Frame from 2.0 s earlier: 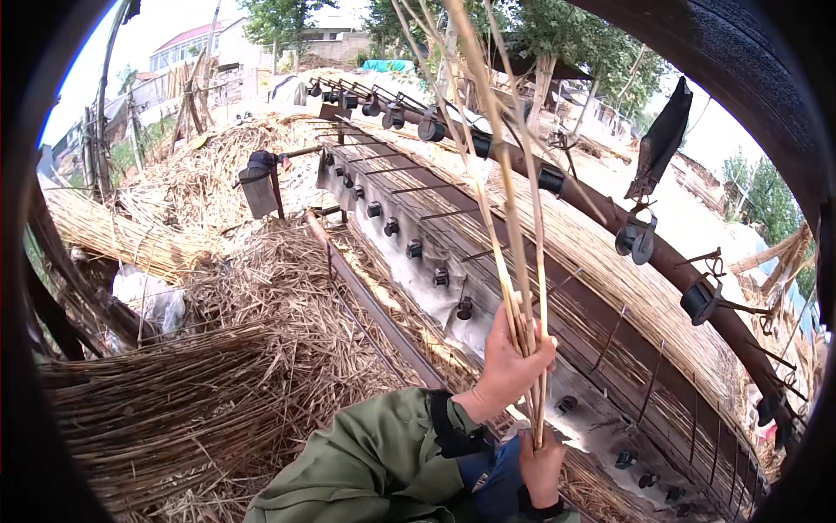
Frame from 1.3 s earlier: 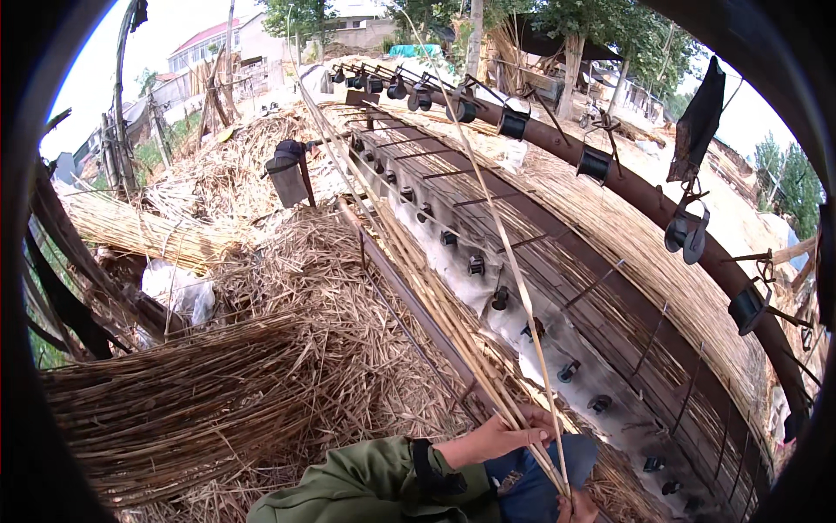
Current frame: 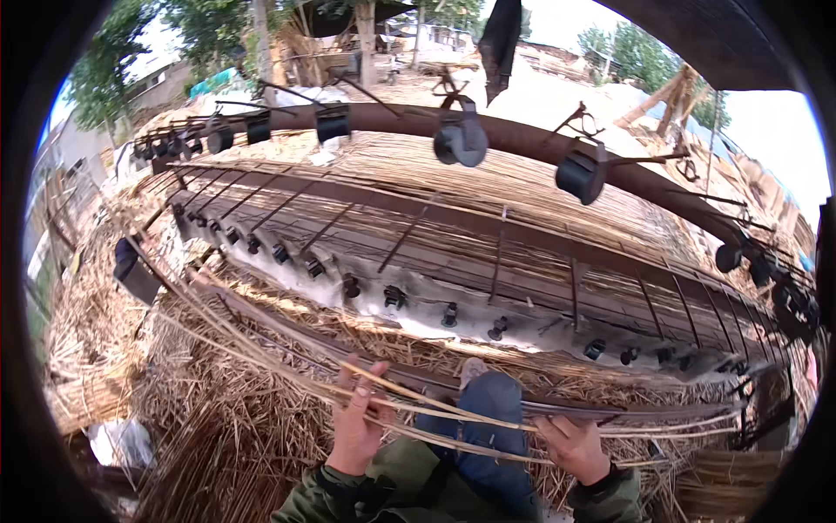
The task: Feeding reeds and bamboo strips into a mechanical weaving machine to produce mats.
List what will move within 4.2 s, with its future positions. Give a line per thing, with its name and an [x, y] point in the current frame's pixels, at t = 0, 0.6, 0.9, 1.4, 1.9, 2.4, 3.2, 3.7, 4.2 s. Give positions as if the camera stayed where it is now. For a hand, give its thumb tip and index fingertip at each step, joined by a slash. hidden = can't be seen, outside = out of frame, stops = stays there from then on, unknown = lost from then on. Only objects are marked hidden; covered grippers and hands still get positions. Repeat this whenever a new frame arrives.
bunch of long dry reeds: [392, 408] [490, 462] [487, 437] [461, 438] [477, 440] [457, 437] [311, 419] [325, 414] [312, 405]
few pale reed stalks: hidden [676, 368] [644, 360] [636, 371] [651, 330] [679, 361] [474, 224] [456, 216] [510, 224]
left hand: [363, 391]/[356, 365] [335, 350]/[354, 351] [377, 362]/[400, 357] [319, 345]/[318, 324] [285, 338]/[305, 342] [299, 339]/[318, 338] [283, 387]/[296, 375] [306, 387]/[322, 379] [302, 377]/[318, 371]
right hand: [548, 438]/[542, 423] [708, 373]/[713, 359] [649, 372]/[656, 354] [655, 379]/[662, 376] [676, 343]/[681, 334] [703, 358]/[706, 354] [566, 261]/[562, 243] [528, 293]/[528, 272] [520, 248]/[526, 221]

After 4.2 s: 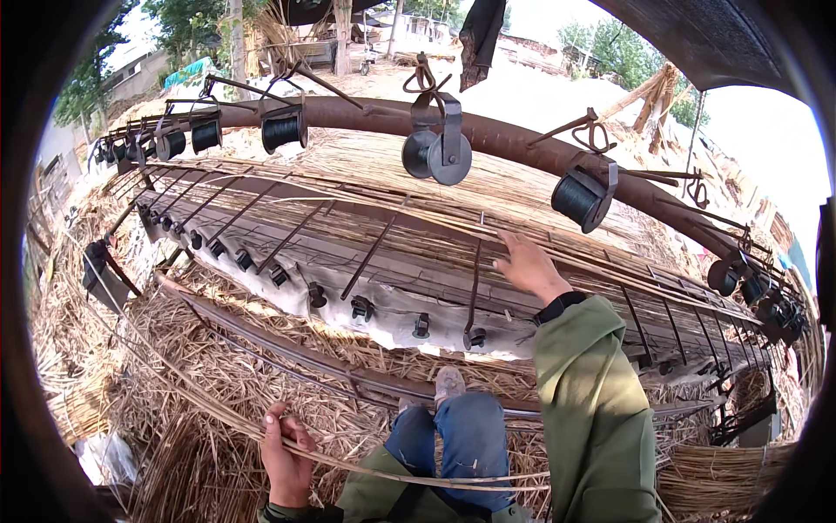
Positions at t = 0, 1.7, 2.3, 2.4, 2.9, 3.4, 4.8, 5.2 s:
bunch of long dry reeds: [281, 442] [236, 455] [242, 447] [247, 444] [252, 436] [274, 422] [492, 469] [471, 462]
long pale reed stalk: hidden hidden hidden hidden hidden hidden [633, 410] [642, 380]
left hand: [267, 413]/[284, 405] [259, 449]/[272, 445] [252, 445]/[275, 448] [254, 443]/[278, 446] [269, 444]/[299, 440] [334, 445]/[351, 443] [272, 406]/[306, 392] [271, 396]/[304, 385]
right hand: [499, 261]/[506, 230] [437, 506]/[431, 496] [440, 508]/[435, 499] [439, 504]/[434, 495] [445, 496]/[440, 489] [467, 485]/[464, 475] [577, 430]/[588, 408] [630, 380]/[639, 380]

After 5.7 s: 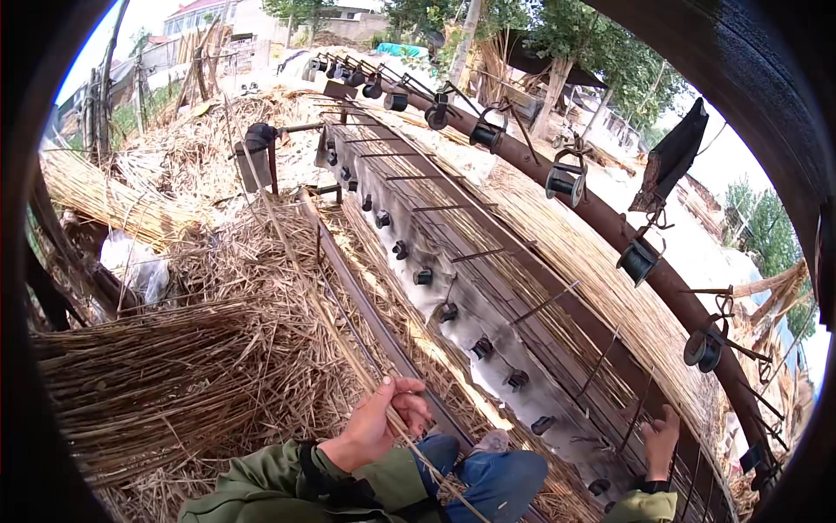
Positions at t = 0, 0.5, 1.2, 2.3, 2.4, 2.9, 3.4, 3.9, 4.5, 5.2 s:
bunch of long dry reeds: [372, 390] [465, 494] [521, 502] [533, 515] [530, 519] outside [497, 514] outside [613, 501] [525, 401]
left hand: [385, 375]/[422, 387] [425, 373]/[452, 376] [390, 350]/[402, 367] [416, 366]/[428, 380] [415, 367]/[429, 381] [404, 365]/[416, 379] [394, 351]/[403, 363] [410, 360]/[419, 369] [482, 391]/[495, 394] [423, 298]/[439, 308]
right hand: [651, 428]/[668, 406] [495, 514]/[485, 502] [555, 514]/[548, 512] outside outside outside outside/[520, 521] outside [661, 521]/[657, 517] [688, 507]/[682, 506]

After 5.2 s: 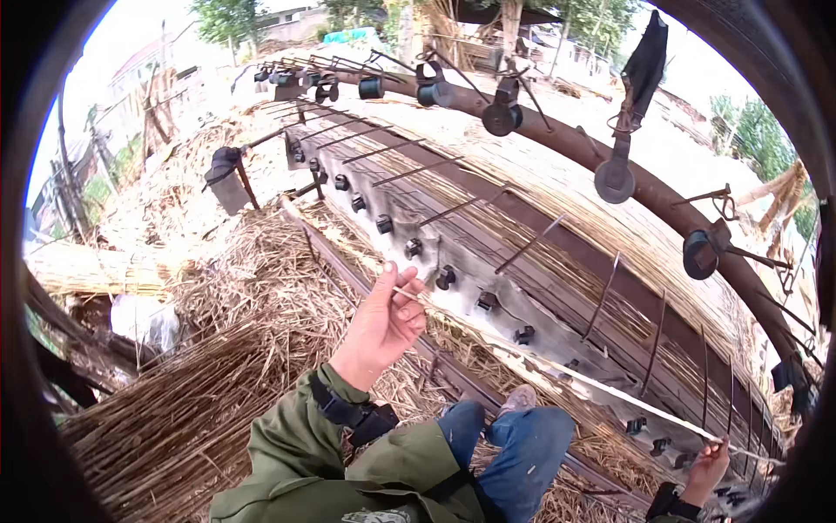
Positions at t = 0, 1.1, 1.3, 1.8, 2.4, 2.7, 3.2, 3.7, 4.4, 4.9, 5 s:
bunch of long dry reeds: [522, 356] [472, 174] [472, 174] hidden hidden hidden hidden hidden hidden hidden hidden
small bunch of dry reeds: hidden hidden hidden hidden hidden hidden [168, 481] [195, 449] [158, 355] [634, 450] [657, 480]
left hand: [387, 271]/[406, 277] [450, 221]/[438, 210] [359, 347]/[365, 346] [168, 441]/[164, 458] [164, 442]/[169, 441] [228, 438]/[239, 444] [165, 459]/[173, 457] [202, 434]/[208, 436] [224, 358]/[229, 358] [432, 410]/[434, 403] [440, 427]/[449, 420]
right hand: [729, 439]/[723, 438] [654, 433]/[647, 434] [577, 407]/[572, 406] [564, 393]/[558, 402] [569, 393]/[562, 400] [569, 393]/[562, 400] [573, 394]/[565, 402] [577, 398]/[569, 404] [557, 404]/[552, 405] [531, 442]/[540, 408] [542, 473]/[540, 451]

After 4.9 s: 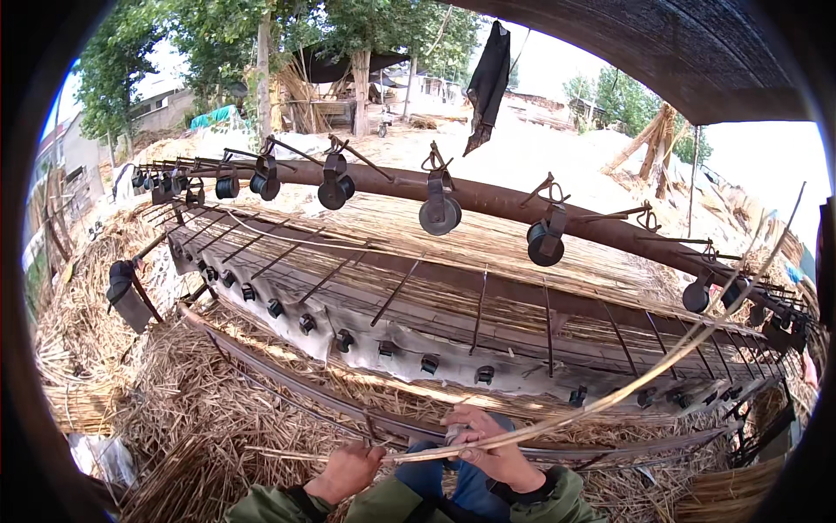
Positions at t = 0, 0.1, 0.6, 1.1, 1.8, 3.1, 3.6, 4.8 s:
small bunch of dry reeds: [568, 418] [608, 432] [569, 462] [361, 405] [317, 327] [358, 320] [385, 342] [563, 295]
left hand: [372, 458]/[371, 452] [388, 470]/[392, 462] [429, 451]/[440, 457] [301, 374]/[308, 377] [339, 331]/[350, 341] [347, 300]/[357, 304] [472, 386]/[487, 390] [405, 451]/[418, 453]
right hand: [460, 450]/[455, 420] [483, 471]/[470, 454] [477, 453]/[464, 448] [616, 432]/[606, 428] [490, 424]/[479, 429] [535, 471]/[523, 464] [595, 445]/[574, 456] [544, 428]/[540, 426]

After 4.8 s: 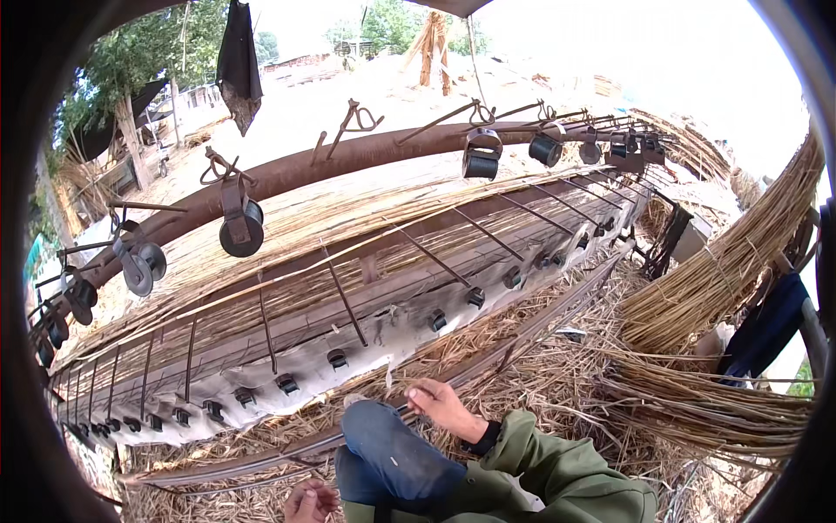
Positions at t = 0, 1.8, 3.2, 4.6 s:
left hand: [308, 493]/[321, 486] [365, 494]/[369, 485] unknown
right hand: [411, 389]/[407, 388] [358, 456]/[346, 441] [352, 403]/[355, 402] [371, 449]/[353, 429]

